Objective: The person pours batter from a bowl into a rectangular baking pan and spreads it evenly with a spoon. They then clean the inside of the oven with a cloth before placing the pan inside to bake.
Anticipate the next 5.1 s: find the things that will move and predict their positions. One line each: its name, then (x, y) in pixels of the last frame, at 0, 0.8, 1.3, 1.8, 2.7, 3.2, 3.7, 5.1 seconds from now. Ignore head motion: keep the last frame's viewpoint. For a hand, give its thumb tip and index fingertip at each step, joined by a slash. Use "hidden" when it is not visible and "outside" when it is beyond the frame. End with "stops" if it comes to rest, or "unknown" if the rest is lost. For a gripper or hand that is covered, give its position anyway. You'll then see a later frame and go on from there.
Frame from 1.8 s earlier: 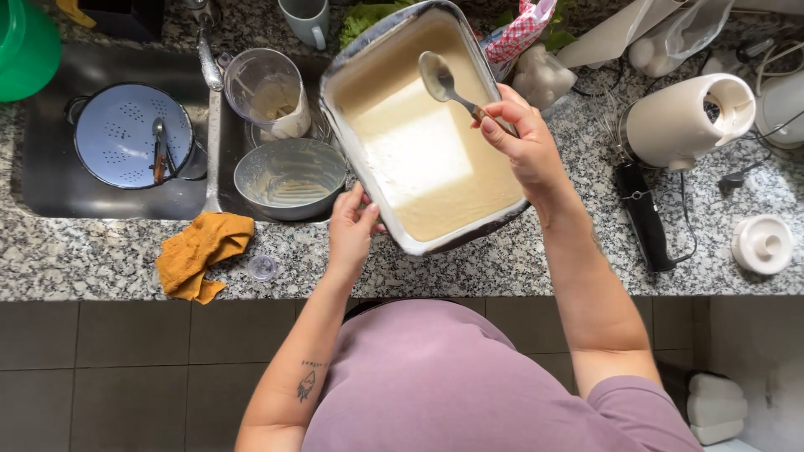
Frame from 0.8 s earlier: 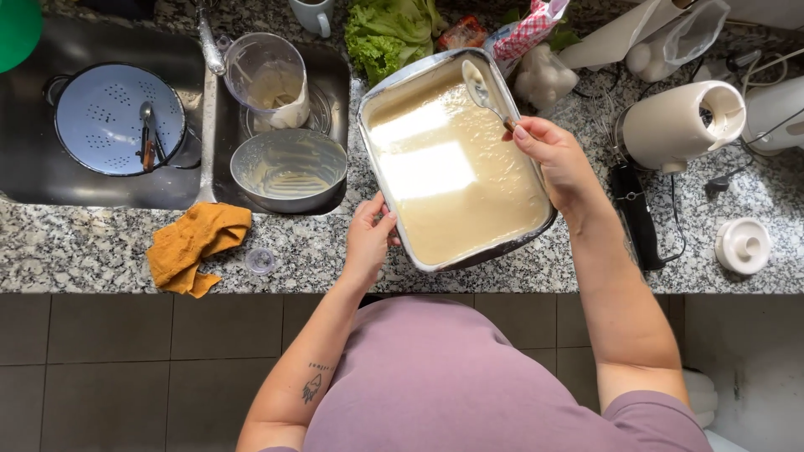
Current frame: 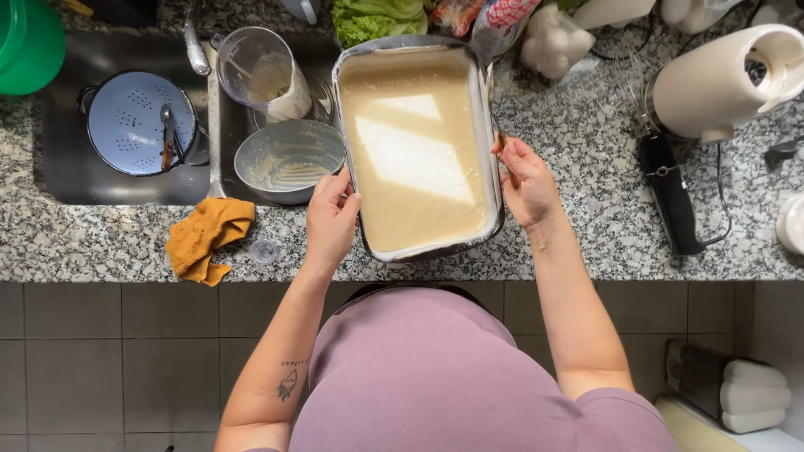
rectangular baking pan with batter: (417, 151) (414, 157) (419, 158) (412, 152) (417, 157) (460, 191) (466, 189) (493, 86)
batter-coated spoon with wooden handle: (495, 126) (485, 136) (473, 139) (317, 151) (303, 160) stops
left hand: (354, 197)/(345, 163) (352, 195)/(346, 163) (359, 194)/(356, 167) (309, 267)/(309, 254) (359, 196)/(357, 173) (422, 265)/(406, 239) (390, 142)/(382, 139) (344, 116)/(357, 107)
right hand: (506, 144)/(496, 155) (496, 158)/(486, 165) (473, 164)/(472, 161) (322, 167)/(318, 158) (429, 280)/(425, 287) (511, 286)/(502, 284) (553, 226)/(555, 220) (629, 92)/(644, 71)

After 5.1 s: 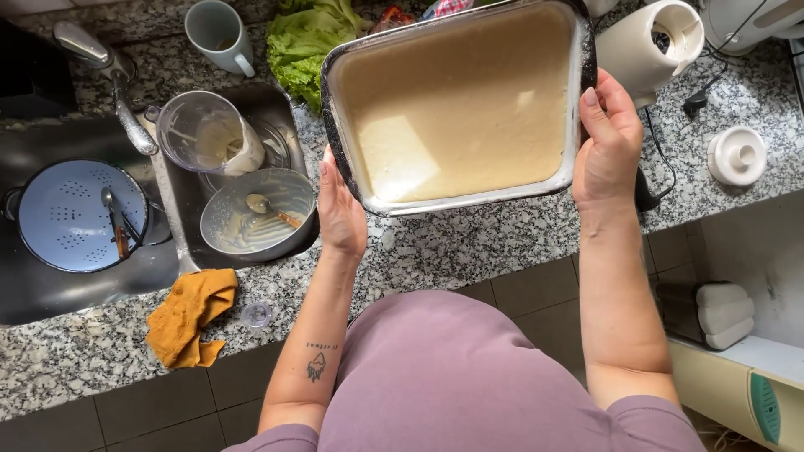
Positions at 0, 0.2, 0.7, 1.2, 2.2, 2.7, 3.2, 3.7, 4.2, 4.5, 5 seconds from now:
rectangular baking pan with batter: (457, 107) (457, 108) (456, 109) (447, 174) (446, 198) (449, 210) (456, 215) (457, 216) stops
left hand: (323, 166)/(326, 151) (326, 170)/(329, 157) (325, 171)/(328, 156) (340, 189)/(334, 184) (379, 203)/(351, 193) (364, 206)/(348, 202) (367, 204)/(358, 201) (364, 208)/(355, 207) (371, 211)/(362, 211) stops
right hand: (585, 91)/(589, 69) (582, 89)/(587, 67) (581, 91)/(584, 70) (548, 158)/(552, 150) (533, 201)/(530, 199) (534, 207)/(535, 202) (540, 213)/(543, 206) stops

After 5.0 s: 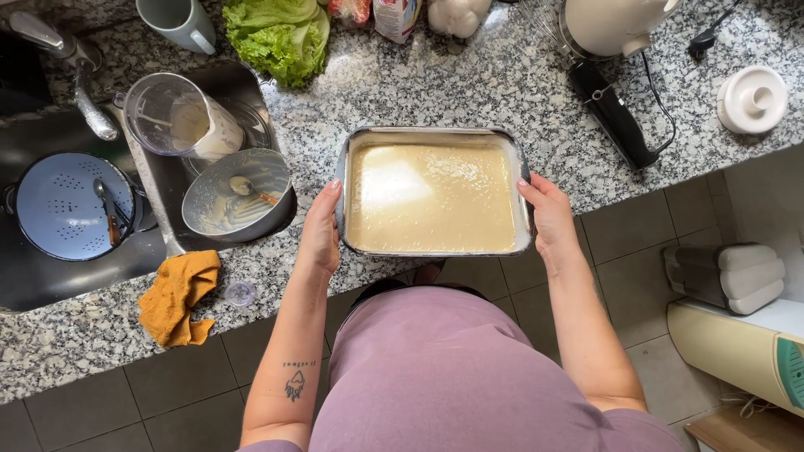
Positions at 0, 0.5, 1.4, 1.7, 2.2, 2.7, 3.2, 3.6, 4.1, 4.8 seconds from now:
rectangular baking pan with batter: (435, 191) (429, 162) (435, 150) (432, 151) (453, 151) (446, 151) (441, 158) (505, 174) (738, 281) outside
left hand: (336, 184)/(333, 183) (350, 168)/(333, 164) (356, 142)/(339, 124) (350, 144)/(332, 129) (340, 173)/(352, 169) (331, 164)/(342, 156) (343, 164)/(343, 154) (403, 145)/(402, 134) (662, 195)/(662, 188) outside
right hand: (522, 182)/(530, 175) (507, 159)/(519, 145) (521, 158)/(526, 150) (521, 155)/(525, 148) (529, 126)/(549, 107) (529, 135)/(543, 120) (536, 156)/(533, 152) (610, 192)/(600, 199) outside/(784, 314) outside

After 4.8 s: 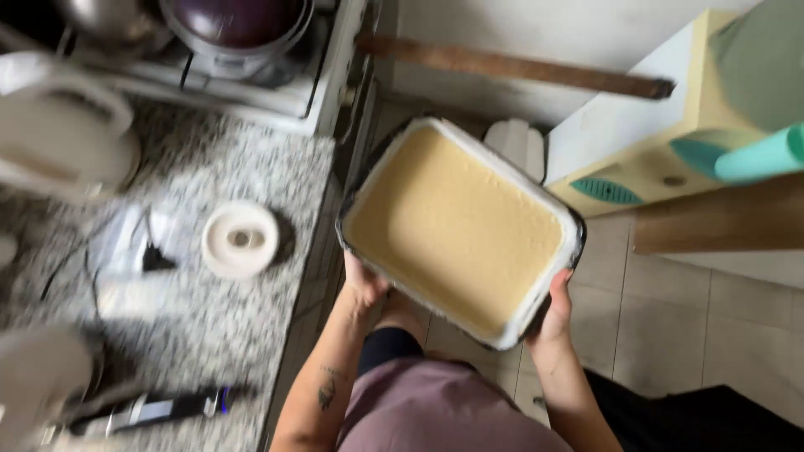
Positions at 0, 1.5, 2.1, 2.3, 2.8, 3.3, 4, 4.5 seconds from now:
rectangular baking pan with batter: (460, 231) (455, 138) (445, 147) (450, 151) (463, 155) (385, 159) (261, 178) (240, 174)
round white plastic lid: (239, 239) (239, 239) (239, 239) (239, 239) (239, 239) (232, 229) (208, 303) (209, 306)
black oven door: (361, 128) (385, 91) (395, 111) (396, 144) stops
left hand: (362, 232)/(383, 229) (428, 165)/(435, 164) (455, 211)/(458, 211) (460, 217)/(461, 217) (431, 240)/(426, 239) (256, 227)/(232, 220) (220, 314)/(199, 313) (277, 263)/(240, 261)
right hand: (564, 273)/(526, 237) (507, 121)/(486, 127) (492, 134)/(475, 139) (497, 138)/(481, 143) (525, 125)/(497, 135) (460, 129)/(426, 137) (304, 162)/(297, 182) (300, 201)/(319, 201)

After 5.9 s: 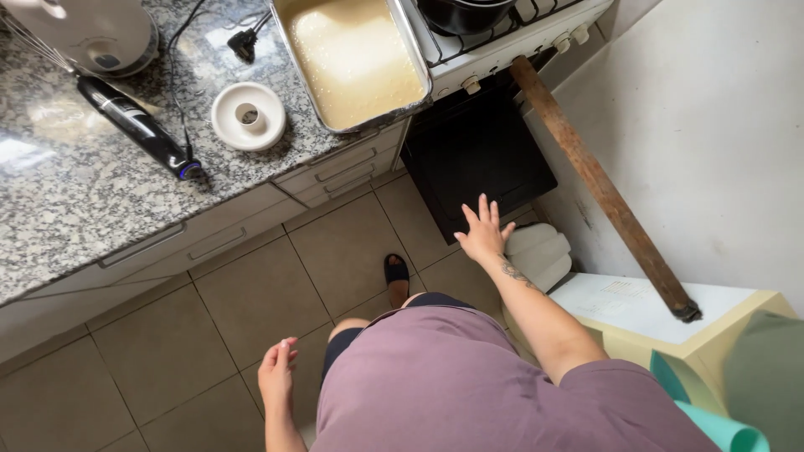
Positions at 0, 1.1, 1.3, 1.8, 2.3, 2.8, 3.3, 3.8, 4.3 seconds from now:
orange cloth: hidden hidden hidden outside outside outside outside outside (209, 372)
left hand: (284, 341)/(292, 339) outside outside outside outside outside outside outside (123, 353)/(127, 343)
right hand: (457, 233)/(464, 205) (352, 302)/(376, 316) (373, 304)/(378, 303) (332, 312)/(311, 280) (292, 287)/(276, 260) (181, 283)/(184, 270) outside outside (155, 402)/(189, 402)

